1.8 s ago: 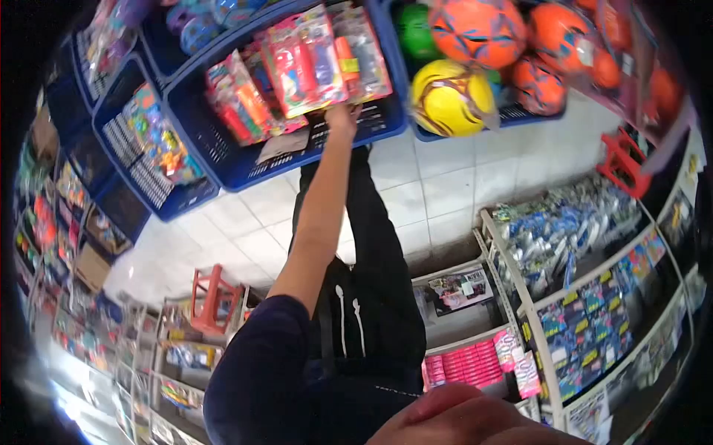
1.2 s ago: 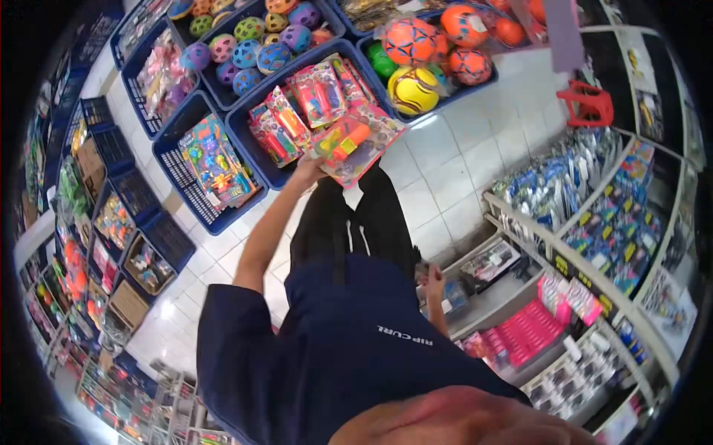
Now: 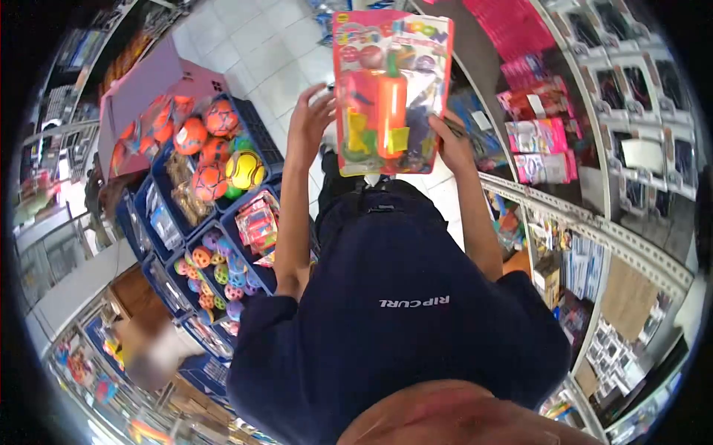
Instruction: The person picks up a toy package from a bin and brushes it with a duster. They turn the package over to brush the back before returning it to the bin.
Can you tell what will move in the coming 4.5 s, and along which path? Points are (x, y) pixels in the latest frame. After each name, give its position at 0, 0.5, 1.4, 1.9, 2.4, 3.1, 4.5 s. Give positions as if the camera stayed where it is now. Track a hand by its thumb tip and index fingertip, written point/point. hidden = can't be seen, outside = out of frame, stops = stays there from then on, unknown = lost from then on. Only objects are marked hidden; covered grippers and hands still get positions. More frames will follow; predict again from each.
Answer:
pink balloon and pump toy package: (391, 95) (366, 22) (342, 12) (354, 8) outside outside outside
black feather duster: (459, 131) (431, 53) outside outside outside outside (398, 18)
left hand: (312, 101)/(328, 87) outside outside outside outside outside outside
right hand: (435, 120)/(430, 115) (406, 46)/(411, 46) (447, 7)/(447, 8) outside outside outside (395, 19)/(394, 19)

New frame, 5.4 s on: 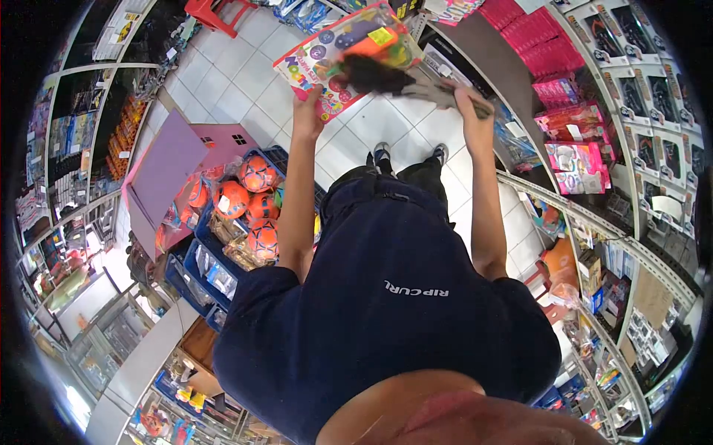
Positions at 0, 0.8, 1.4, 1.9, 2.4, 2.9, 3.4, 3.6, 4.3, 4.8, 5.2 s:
pink balloon and pump toy package: (348, 56) (352, 60) (352, 72) (360, 70) (380, 82) (394, 90) (396, 94) (397, 93) (391, 92) (388, 84) (397, 79)
black feather duster: (407, 83) (416, 76) (434, 70) (434, 131) (494, 114) (473, 68) (441, 78) (442, 78) (406, 104) (432, 99) (493, 90)
left hand: (320, 87)/(315, 77) (332, 86)/(327, 77) (334, 94)/(329, 86) (332, 99)/(328, 91) (343, 103)/(343, 97) (365, 104)/(366, 100) (369, 106)/(370, 101) (369, 107)/(372, 101) (360, 106)/(362, 99) (366, 97)/(367, 90) (367, 91)/(368, 85)
right hand: (475, 83)/(467, 78) (445, 70)/(441, 70) (436, 79)/(434, 79) (470, 123)/(460, 128) (556, 149)/(547, 137) (491, 82)/(483, 81) (482, 79)/(474, 77) (478, 77)/(473, 75) (439, 96)/(433, 92) (463, 98)/(462, 94) (524, 98)/(519, 97)

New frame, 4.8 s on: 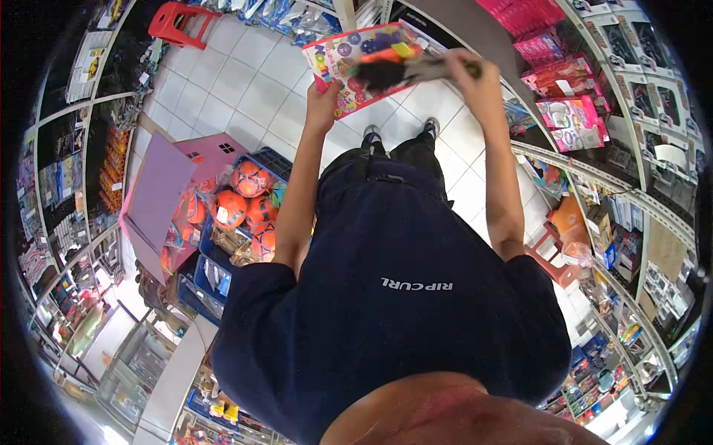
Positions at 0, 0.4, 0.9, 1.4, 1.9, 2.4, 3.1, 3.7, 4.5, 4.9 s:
pink balloon and pump toy package: (362, 65) (370, 57) (365, 48) (360, 43) (355, 45) (365, 53) (364, 50) (364, 59) (358, 51) (360, 61)
black feather duster: (410, 71) (473, 52) (500, 44) (487, 51) (485, 22) (478, 9) (474, 23) (483, 41) (488, 36) (454, 33)
left hand: (341, 82)/(341, 74) (341, 75)/(341, 69) (330, 75)/(326, 65) (323, 73)/(317, 64) (319, 71)/(316, 64) (328, 76)/(326, 69) (324, 76)/(325, 72) (329, 80)/(328, 74) (323, 74)/(321, 68) (327, 77)/(326, 72)
right hand: (443, 65)/(440, 61) (508, 56)/(503, 56) (543, 51)/(532, 48) (530, 57)/(519, 55) (529, 44)/(523, 44) (525, 34)/(518, 31) (515, 29)/(512, 32) (503, 34)/(501, 36) (517, 48)/(510, 50) (483, 48)/(480, 46)

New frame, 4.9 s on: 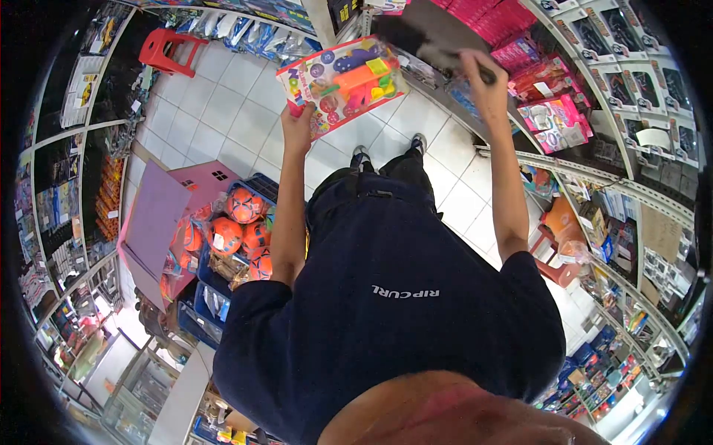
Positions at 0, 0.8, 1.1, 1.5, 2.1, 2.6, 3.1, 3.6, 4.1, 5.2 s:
pink balloon and pump toy package: (342, 85) (322, 78) (329, 65) (336, 62) (357, 74) (348, 80) (341, 88) (348, 79) (345, 80) (328, 38)
black feather duster: (429, 50) (394, 77) (381, 115) (386, 125) (368, 90) (374, 83) (414, 56) (400, 56) (393, 61) (460, 48)
left hand: (312, 103)/(311, 97) (311, 98)/(309, 92) (316, 95)/(314, 90) (326, 95)/(325, 90) (350, 111)/(349, 101) (336, 105)/(336, 99) (331, 107)/(329, 101) (327, 106)/(327, 101) (326, 104)/(328, 100) (280, 90)/(273, 76)
right hand: (457, 62)/(455, 60) (423, 88)/(418, 88) (423, 99)/(419, 99) (422, 102)/(415, 107) (414, 70)/(409, 72) (421, 64)/(412, 69) (453, 61)/(445, 61) (461, 48)/(450, 51) (456, 51)/(444, 53) (489, 76)/(479, 63)

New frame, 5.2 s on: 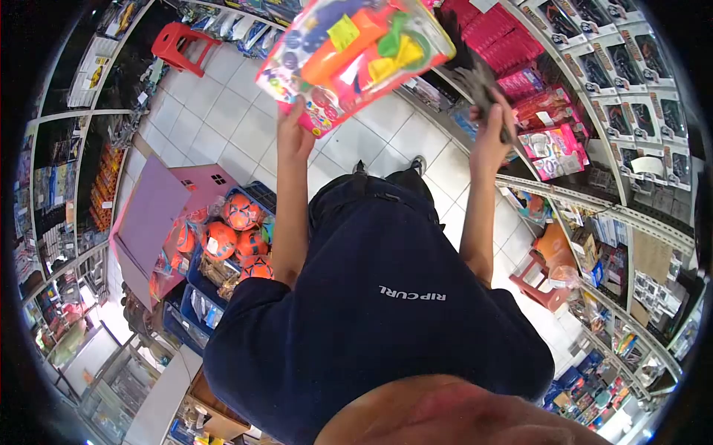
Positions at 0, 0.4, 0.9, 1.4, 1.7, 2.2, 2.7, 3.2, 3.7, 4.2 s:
pink balloon and pump toy package: (351, 53) (409, 94) (389, 89) (382, 74) (373, 75) (393, 83) (390, 90) (372, 92) (371, 93) (361, 83)
black feather duster: (476, 76) (509, 91) (545, 110) (459, 135) (481, 106) (445, 111) (489, 96) (515, 103) (491, 85) (492, 86)
left hand: (298, 98)/(292, 84) (348, 111)/(349, 97) (354, 117)/(347, 100) (356, 103)/(345, 91) (356, 103)/(343, 92) (361, 115)/(358, 111) (359, 119)/(353, 112) (344, 125)/(331, 123) (343, 126)/(331, 122) (334, 116)/(322, 107)
right hand: (500, 105)/(491, 92) (488, 113)/(477, 97) (554, 148)/(550, 131) (508, 163)/(497, 153) (495, 151)/(484, 141) (496, 140)/(484, 137) (516, 142)/(504, 136) (548, 127)/(535, 122) (543, 112)/(533, 107) (544, 116)/(533, 110)

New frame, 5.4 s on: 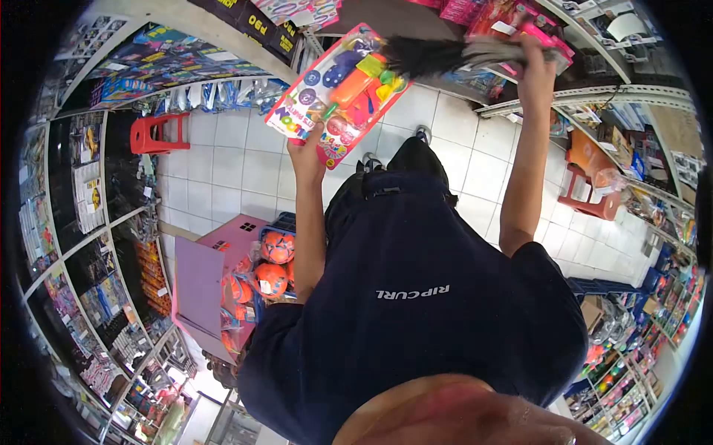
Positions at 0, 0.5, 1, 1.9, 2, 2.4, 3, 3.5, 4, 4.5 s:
pink balloon and pump toy package: (340, 93) (364, 60) (396, 48) (398, 35) (399, 34) (395, 48) (421, 53) (438, 85) (415, 55) (403, 56)
black feather duster: (459, 56) (501, 42) (527, 37) (463, 41) (452, 62) (477, 23) (526, 26) (492, 27) (456, 32) (529, 62)
left hand: (321, 125)/(311, 113) (337, 94)/(322, 83) (369, 76)/(356, 66) (389, 63)/(375, 58) (392, 62)/(378, 57) (390, 72)/(381, 69) (390, 75)/(391, 62) (424, 52)/(424, 43) (392, 72)/(399, 58) (403, 70)/(384, 60)
right hand: (526, 38)/(516, 39) (544, 33)/(536, 32) (558, 34)/(552, 35) (492, 42)/(484, 45) (488, 46)/(480, 47) (516, 29)/(505, 32) (534, 41)/(525, 40) (470, 61)/(454, 71) (483, 54)/(476, 52) (554, 66)/(548, 68)

